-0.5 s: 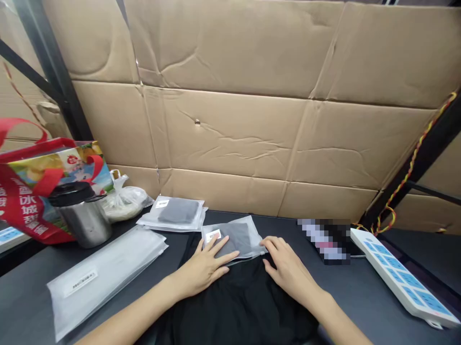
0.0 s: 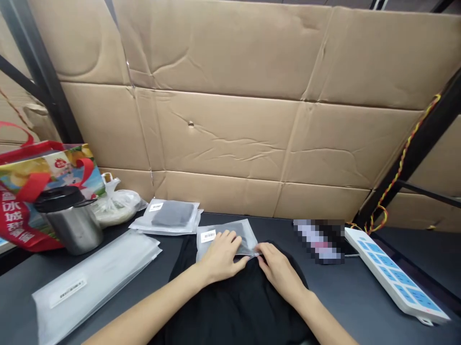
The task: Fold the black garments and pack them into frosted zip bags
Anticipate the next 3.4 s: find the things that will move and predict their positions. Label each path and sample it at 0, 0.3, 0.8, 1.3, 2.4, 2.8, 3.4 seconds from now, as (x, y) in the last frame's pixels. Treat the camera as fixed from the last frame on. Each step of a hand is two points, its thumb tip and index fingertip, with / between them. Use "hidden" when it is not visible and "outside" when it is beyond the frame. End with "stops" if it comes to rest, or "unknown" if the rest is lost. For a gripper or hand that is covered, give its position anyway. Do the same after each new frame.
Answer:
frosted zip bag: (228, 241) (224, 243) (227, 243) (227, 243) (171, 210) stops
folded black garment: (231, 240) (227, 240) (229, 241) (231, 242) (174, 209) stops
left hand: (247, 255)/(242, 252) (258, 256)/(261, 255) (194, 267)/(200, 272) (224, 255)/(239, 236) (177, 217)/(181, 211) (189, 241)/(195, 234) (184, 242)/(190, 244)
right hand: (263, 257)/(255, 254) (264, 253)/(259, 250) (263, 255)/(259, 264) (264, 259)/(260, 267) (257, 270)/(251, 256) (251, 240)/(246, 235) (259, 244)/(253, 247)

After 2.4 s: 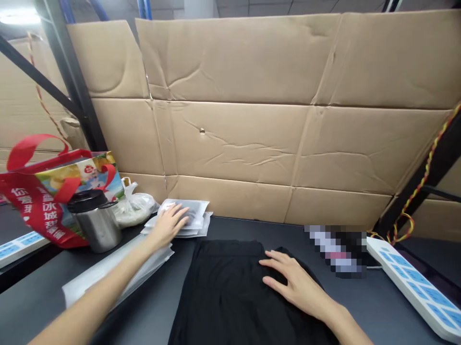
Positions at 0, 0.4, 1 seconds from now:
left hand: (188, 220)/(192, 214) (199, 244)/(205, 237) (195, 245)/(200, 247)
right hand: (268, 276)/(261, 262) (261, 245)/(255, 240) (269, 250)/(263, 253)

